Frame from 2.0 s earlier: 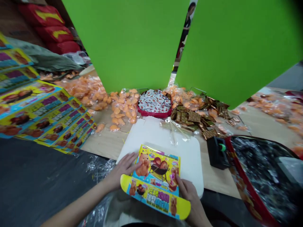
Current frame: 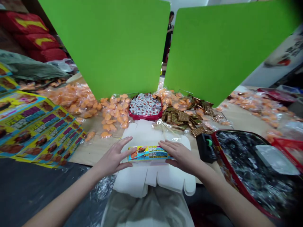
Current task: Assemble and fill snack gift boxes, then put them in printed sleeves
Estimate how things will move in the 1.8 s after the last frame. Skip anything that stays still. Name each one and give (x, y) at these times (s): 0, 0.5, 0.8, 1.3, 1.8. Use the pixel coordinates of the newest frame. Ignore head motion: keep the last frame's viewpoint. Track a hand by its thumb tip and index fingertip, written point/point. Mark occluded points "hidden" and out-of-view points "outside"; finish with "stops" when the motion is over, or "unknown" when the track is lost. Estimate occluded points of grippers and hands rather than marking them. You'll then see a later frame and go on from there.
yellow printed snack gift box: (149, 155) (156, 150) (159, 152) (158, 152) (154, 153)
piece of clear tape: hidden hidden hidden (212, 164) (154, 160)
left hand: (129, 162)/(135, 149) (147, 153)/(155, 142) (147, 154)/(155, 144) (149, 159)/(153, 150) (146, 160)/(151, 157)
right hand: (168, 160)/(161, 143) (211, 158)/(213, 153) (220, 148)/(215, 153) (215, 165)/(211, 169) (159, 159)/(168, 145)

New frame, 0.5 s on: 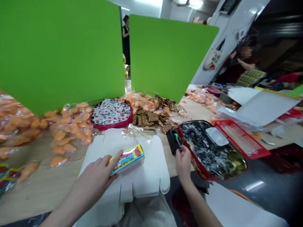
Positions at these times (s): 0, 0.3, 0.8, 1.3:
yellow printed snack gift box: (126, 161) (129, 162) (128, 163) (121, 167)
piece of clear tape: hidden hidden (179, 155) (121, 176)
left hand: (115, 169)/(123, 152) (116, 170)/(125, 154) (118, 175)/(122, 163) (111, 180)/(118, 173)
right hand: (177, 151)/(178, 146) (183, 139)/(181, 145) (181, 155)/(179, 160) (126, 173)/(137, 152)

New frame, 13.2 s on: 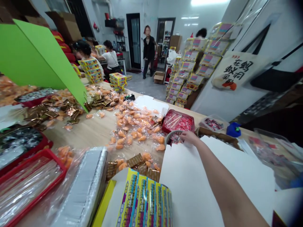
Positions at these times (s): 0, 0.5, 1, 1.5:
bunch of wrapped orange snacks: hidden (176, 134) (148, 123) (132, 142)
right hand: (177, 135)/(180, 138) (182, 121)/(183, 124) (157, 109)/(157, 113) (141, 131)/(142, 134)

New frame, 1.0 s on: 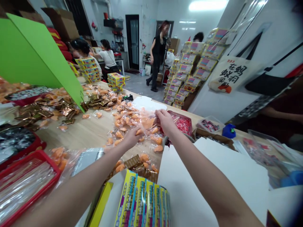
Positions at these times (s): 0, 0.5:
bunch of wrapped orange snacks: (147, 124) (130, 143)
left hand: (146, 136)/(143, 130) (133, 141)/(133, 141)
right hand: (156, 110)/(156, 114) (140, 132)/(140, 135)

